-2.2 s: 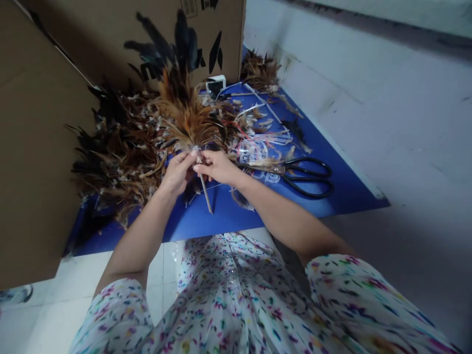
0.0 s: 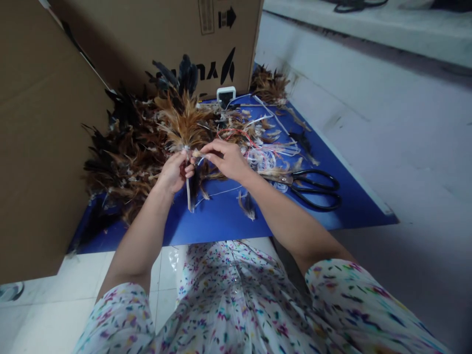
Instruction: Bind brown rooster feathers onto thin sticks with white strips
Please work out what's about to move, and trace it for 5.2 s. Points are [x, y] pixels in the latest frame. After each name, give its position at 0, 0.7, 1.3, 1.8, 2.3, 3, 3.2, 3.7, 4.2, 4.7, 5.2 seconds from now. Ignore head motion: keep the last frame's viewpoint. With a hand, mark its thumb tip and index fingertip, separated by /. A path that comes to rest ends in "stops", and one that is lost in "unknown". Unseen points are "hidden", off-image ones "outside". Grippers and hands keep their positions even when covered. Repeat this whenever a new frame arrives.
brown and black feather bundle on a stick: [183, 121] [211, 121] [219, 118] [210, 113] [176, 111] [182, 114] [185, 115] [200, 118] [209, 120] [208, 117] [216, 108]
small brown feather tuft: hidden hidden hidden [219, 173] [215, 174] [217, 163] [222, 159] [208, 138] hidden hidden hidden
left hand: [190, 148]/[191, 155] [202, 154]/[204, 162] [212, 158]/[206, 166] [206, 154]/[203, 164] [185, 142]/[188, 148] [187, 145]/[191, 150] [190, 145]/[193, 151] [199, 150]/[202, 158] [205, 152]/[205, 161] [206, 154]/[202, 162] unknown
right hand: [206, 155]/[200, 155] [207, 154]/[198, 160] [210, 154]/[202, 149] [211, 146]/[207, 137] [212, 175]/[210, 173] [211, 157]/[204, 154] [206, 152]/[205, 149] [199, 151]/[210, 155] [197, 151]/[207, 154] [200, 152]/[207, 156] [196, 149]/[213, 159]

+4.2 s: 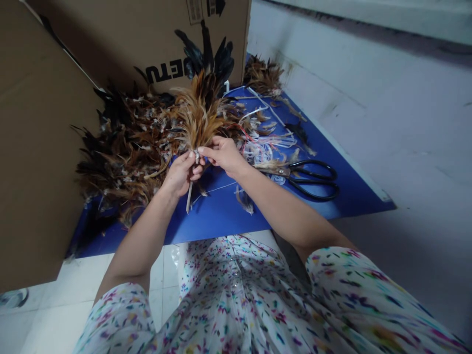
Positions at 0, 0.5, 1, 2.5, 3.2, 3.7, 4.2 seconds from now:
brown and black feather bundle on a stick: [201, 115] [201, 112] [208, 102] [214, 109] [214, 110] [188, 105] [167, 111]
right hand: [191, 148]/[202, 150] [195, 149]/[202, 153] [190, 146]/[208, 156] [193, 149]/[206, 158] [194, 148]/[206, 156] [199, 142]/[208, 152] [201, 169]/[193, 169]

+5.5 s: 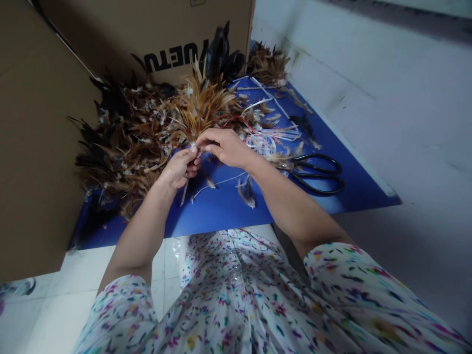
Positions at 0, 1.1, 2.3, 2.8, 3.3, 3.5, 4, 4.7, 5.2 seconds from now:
brown and black feather bundle on a stick: [203, 111] [213, 106] [195, 103] [216, 105] [218, 104] [219, 101] [215, 103] [213, 109] [208, 105]
left hand: [201, 148]/[198, 154] [208, 149]/[201, 158] [201, 141]/[196, 154] [206, 156]/[203, 160] [213, 152]/[207, 158] [202, 141]/[210, 155] [204, 145]/[214, 156] [212, 154]/[211, 163] [209, 148]/[203, 159]
right hand: [203, 148]/[197, 150] [203, 149]/[199, 142] [192, 143]/[211, 151] [190, 142]/[202, 146] [197, 139]/[208, 143] [195, 138]/[208, 143] [194, 141]/[207, 145] [193, 144]/[206, 148] [194, 138]/[206, 144]

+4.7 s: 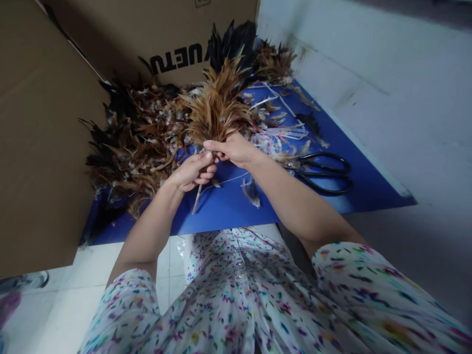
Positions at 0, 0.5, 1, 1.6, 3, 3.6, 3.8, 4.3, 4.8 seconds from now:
brown and black feather bundle on a stick: [218, 108] [213, 104] [139, 76] [130, 81] [205, 109] [210, 109] [211, 107] [212, 104] [207, 104]
small brown feather tuft: hidden hidden hidden [186, 144] [215, 136] hidden hidden hidden hidden
left hand: [217, 153]/[216, 162] [214, 147]/[208, 158] [154, 128]/[160, 138] [151, 126]/[156, 136] [208, 148]/[200, 156] [209, 148]/[208, 158] [209, 146]/[210, 158] [212, 144]/[211, 159] [213, 144]/[208, 158]
right hand: [198, 144]/[211, 148] [199, 137]/[211, 144] [179, 160]/[175, 165] [190, 153]/[187, 158] [210, 136]/[209, 128] [205, 142]/[212, 128] [206, 143]/[212, 129] [205, 141]/[213, 129] [205, 141]/[214, 125]

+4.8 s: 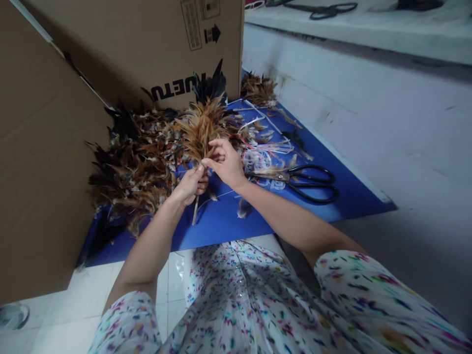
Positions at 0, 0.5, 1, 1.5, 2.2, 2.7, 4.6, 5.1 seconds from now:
brown and black feather bundle on a stick: [203, 128] [199, 127] [221, 128] [222, 127] [220, 126] [217, 125] [152, 127] [163, 126]
small brown feather tuft: hidden hidden hidden hidden hidden hidden [197, 151] [206, 144]
left hand: [209, 162]/[205, 174] [205, 164]/[200, 175] [219, 172]/[211, 180] [207, 164]/[219, 175] [215, 170]/[220, 178] [215, 172]/[220, 179] [171, 153]/[173, 160] [179, 157]/[180, 163]
right hand: [202, 159]/[210, 145] [194, 167]/[201, 169] [200, 162]/[202, 158] [200, 159]/[208, 165] [200, 162]/[208, 167] [198, 164]/[210, 170] [195, 168]/[198, 164] [207, 161]/[212, 162]

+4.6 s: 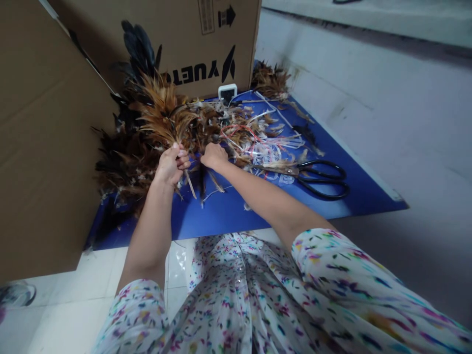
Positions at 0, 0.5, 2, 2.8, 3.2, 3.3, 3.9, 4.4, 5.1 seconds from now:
brown and black feather bundle on a stick: [162, 113] [172, 112] [210, 117] [212, 117] [215, 116] [215, 116] [213, 114] [209, 117] [205, 119]
small brown feather tuft: [204, 142] [216, 134] [208, 141] hidden hidden hidden hidden hidden hidden
left hand: [179, 142]/[181, 149] [187, 146]/[188, 152] [212, 161]/[208, 164] [209, 155]/[212, 162] [213, 153]/[214, 163] [213, 151]/[214, 163] [215, 151]/[212, 164] [208, 152]/[209, 162] [205, 149]/[209, 161]
right hand: [202, 159]/[204, 155] [215, 152]/[221, 153] [204, 153]/[215, 158] [210, 157]/[215, 160] [211, 158]/[216, 159] [211, 158]/[217, 159] [209, 153]/[218, 156] [205, 156]/[215, 153] [207, 152]/[217, 152]

